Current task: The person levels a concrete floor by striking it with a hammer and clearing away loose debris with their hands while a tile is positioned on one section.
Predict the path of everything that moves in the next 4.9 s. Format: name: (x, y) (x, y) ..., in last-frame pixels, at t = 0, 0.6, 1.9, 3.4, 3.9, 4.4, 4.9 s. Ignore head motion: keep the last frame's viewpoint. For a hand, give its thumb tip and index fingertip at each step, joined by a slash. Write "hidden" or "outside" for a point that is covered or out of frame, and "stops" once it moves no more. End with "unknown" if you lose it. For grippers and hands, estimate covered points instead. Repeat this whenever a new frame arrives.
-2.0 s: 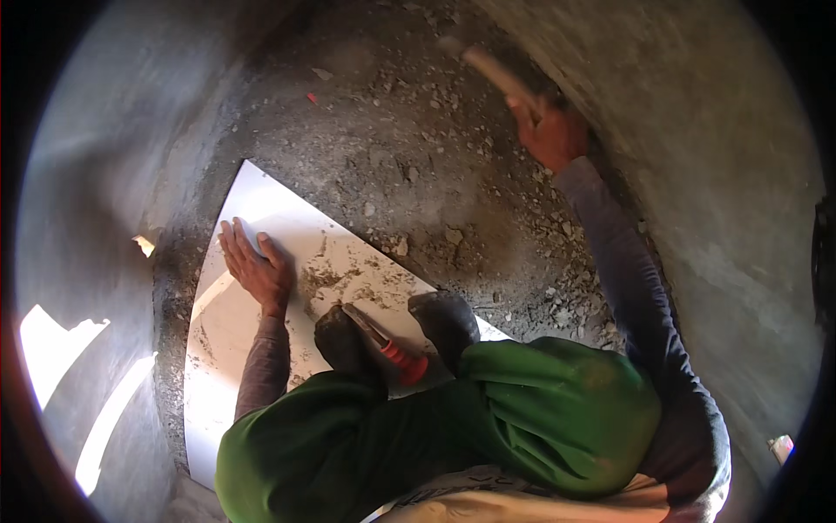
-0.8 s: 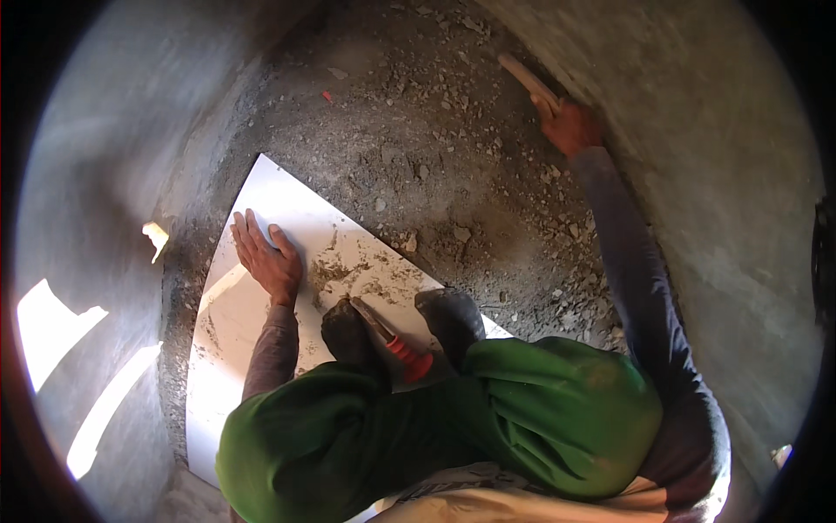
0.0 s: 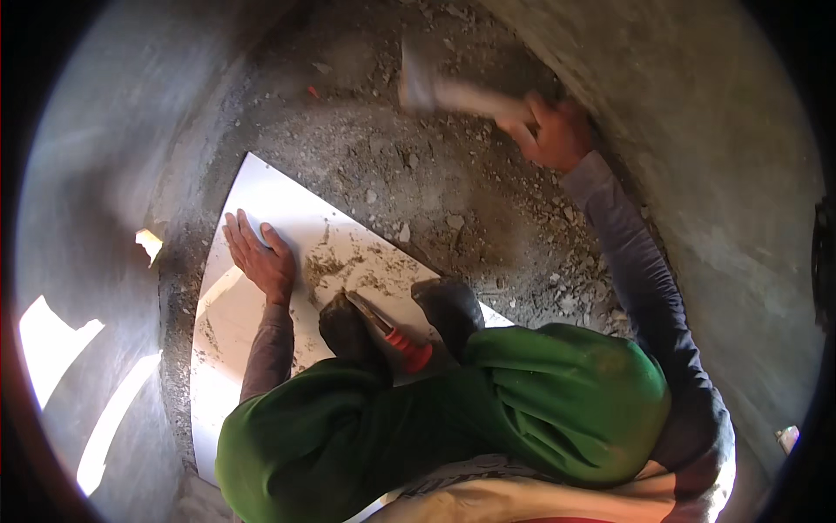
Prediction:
wooden-handled hatchet hammer: (464, 97) (503, 87) (443, 53) (451, 36) (482, 34) (456, 41) (385, 47)
right hand: (514, 113)/(539, 112) (533, 113)/(556, 119) (463, 73)/(492, 90) (465, 58)/(484, 59) (494, 61)/(522, 81) (492, 69)/(517, 83) (443, 48)/(462, 44)

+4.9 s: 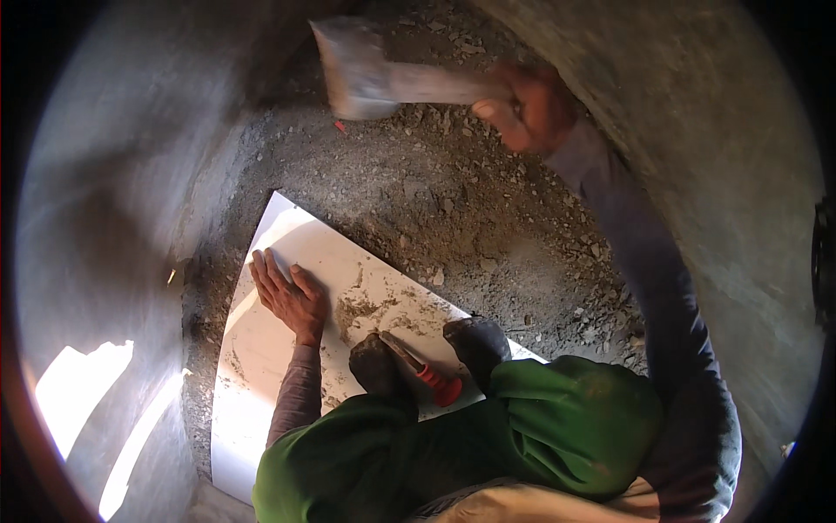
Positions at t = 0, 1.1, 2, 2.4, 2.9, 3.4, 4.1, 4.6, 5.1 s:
wooden-handled hatchet hammer: (421, 84) (458, 91) (455, 204) (455, 204) (455, 204) (455, 204) (450, 201) (475, 183) (480, 150)
left hand: (297, 263)/(269, 246) (298, 262)/(271, 244) (299, 265)/(271, 247) (297, 263)/(268, 247) (271, 255)/(254, 235) (285, 202)/(284, 189) (335, 279)/(303, 250) (347, 285)/(318, 261) (248, 362)/(237, 376)
right hand: (486, 90)/(501, 79) (485, 127)/(511, 146) (440, 38)/(447, 21) (496, 83)/(504, 67) (600, 197)/(603, 185) (537, 239)/(548, 221) (477, 209)/(482, 177) (517, 197)/(527, 176) (540, 135)/(540, 119)

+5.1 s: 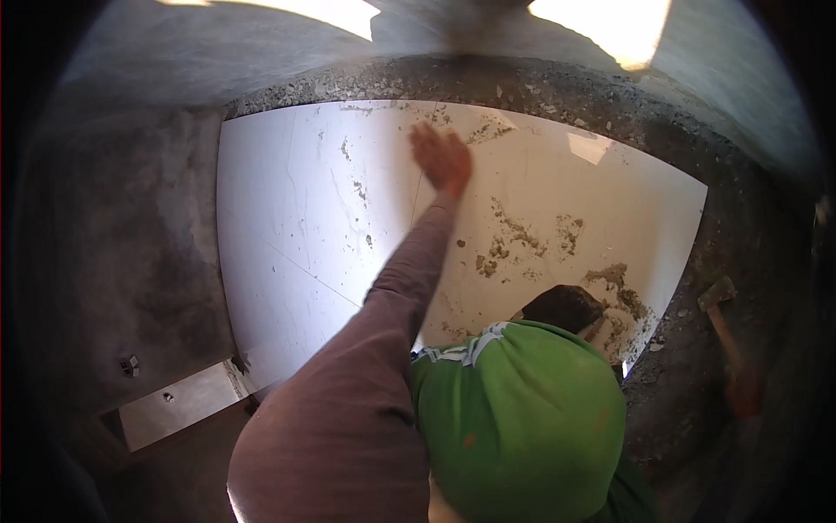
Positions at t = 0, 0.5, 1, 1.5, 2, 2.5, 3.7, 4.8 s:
wooden-handled hatchet hammer: (722, 332) (717, 326) (712, 357) (704, 389) (731, 381) (707, 365) (706, 372) (749, 367)
left hand: (457, 132)/(427, 120) (755, 281)/(762, 267) (792, 324)/(798, 310) (618, 215)/(616, 171) (600, 190)/(590, 142) (622, 173)/(639, 129) (680, 183)/(687, 164) (667, 157)/(673, 137)
right hand: (734, 374)/(742, 369) (718, 368)/(724, 359) (702, 370)/(708, 367) (694, 417)/(703, 410) (708, 403)/(704, 410) (703, 405)/(712, 407) (700, 403)/(707, 411) (727, 385)/(728, 399)

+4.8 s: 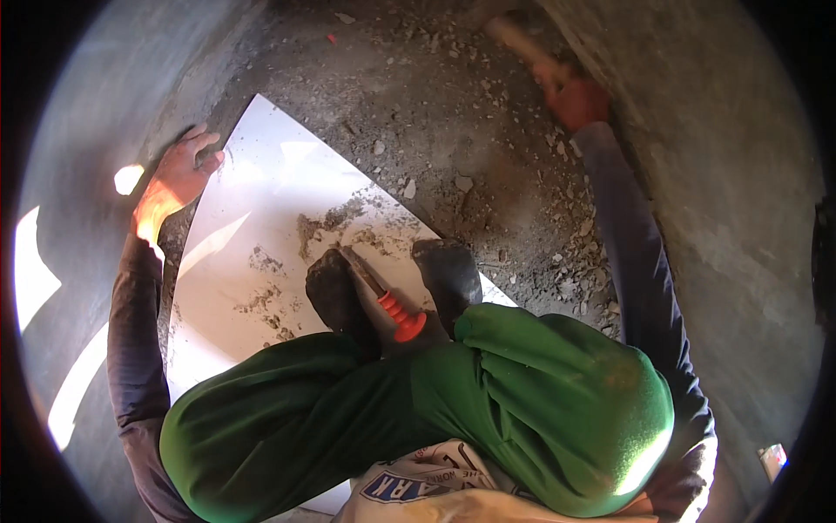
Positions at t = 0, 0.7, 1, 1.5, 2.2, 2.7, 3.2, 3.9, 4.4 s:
wooden-handled hatchet hammer: (519, 43) (483, 40) (507, 57) (492, 118) (555, 92) (473, 127) (578, 82) (535, 127) (579, 101)
left hand: (214, 154)/(210, 134) (206, 173)/(202, 152) (234, 170)/(232, 145) (366, 211)/(366, 176) (232, 100)/(237, 80) (255, 136)/(256, 121) (235, 135)/(238, 122) (225, 136)/(227, 123) (226, 114)/(230, 101)
right hand: (534, 80)/(560, 79) (510, 71)/(539, 64) (527, 86)/(557, 89) (522, 148)/(548, 141) (557, 128)/(576, 137) (527, 142)/(549, 131) (559, 120)/(579, 121) (557, 158)/(576, 149) (566, 138)/(580, 149)

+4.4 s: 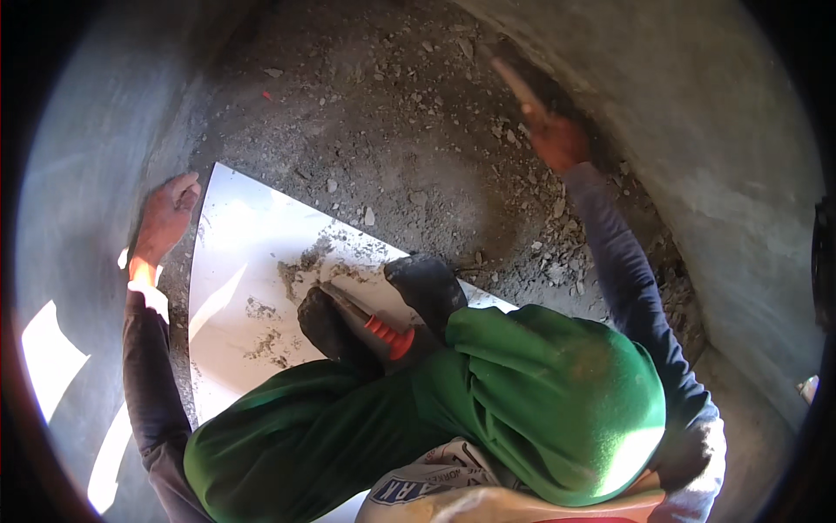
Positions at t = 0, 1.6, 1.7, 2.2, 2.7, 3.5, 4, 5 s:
wooden-handled hatchet hammer: (515, 84) (519, 102) (416, 170) (487, 154) (549, 117) (531, 104) (455, 150) (550, 124)
left hand: (192, 190)/(193, 177) (177, 179)/(178, 165) (184, 184)/(186, 169) (186, 172)/(188, 159) (177, 169)/(179, 156) (172, 183)/(172, 171) (177, 189)/(177, 178) (171, 174)/(171, 162)
right hand: (510, 126)/(530, 132) (524, 135)/(541, 141) (480, 171)/(506, 156) (518, 175)/(539, 162) (552, 150)/(575, 160) (535, 138)/(557, 145) (510, 157)/(535, 144) (557, 163)/(581, 173)

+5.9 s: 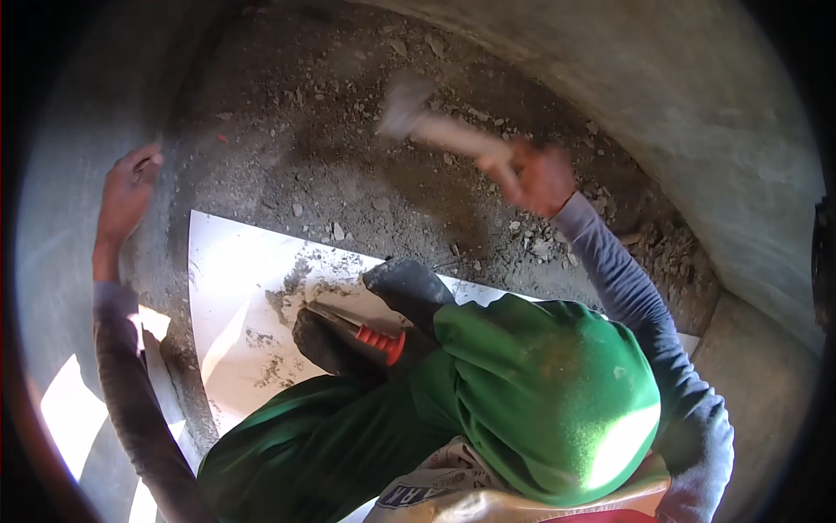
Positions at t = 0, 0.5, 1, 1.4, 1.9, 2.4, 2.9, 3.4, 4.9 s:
wooden-handled hatchet hammer: (451, 135) (428, 224) (535, 136) (507, 142) (523, 99) (448, 129) (425, 212) (520, 95) (415, 178)
left hand: (154, 155)/(151, 143) (174, 161)/(172, 152) (157, 181)/(157, 169) (154, 198)/(153, 188) (150, 217)/(149, 205) (154, 214)/(153, 203) (155, 202)/(156, 189) (148, 214)/(148, 204) (171, 210)/(172, 200)
right hand: (491, 167)/(511, 157) (489, 189)/(501, 166) (534, 178)/(548, 164) (523, 173)/(538, 157) (520, 143)/(547, 141) (489, 154)/(518, 144) (480, 177)/(497, 151) (511, 135)/(533, 138) (471, 171)/(497, 157)

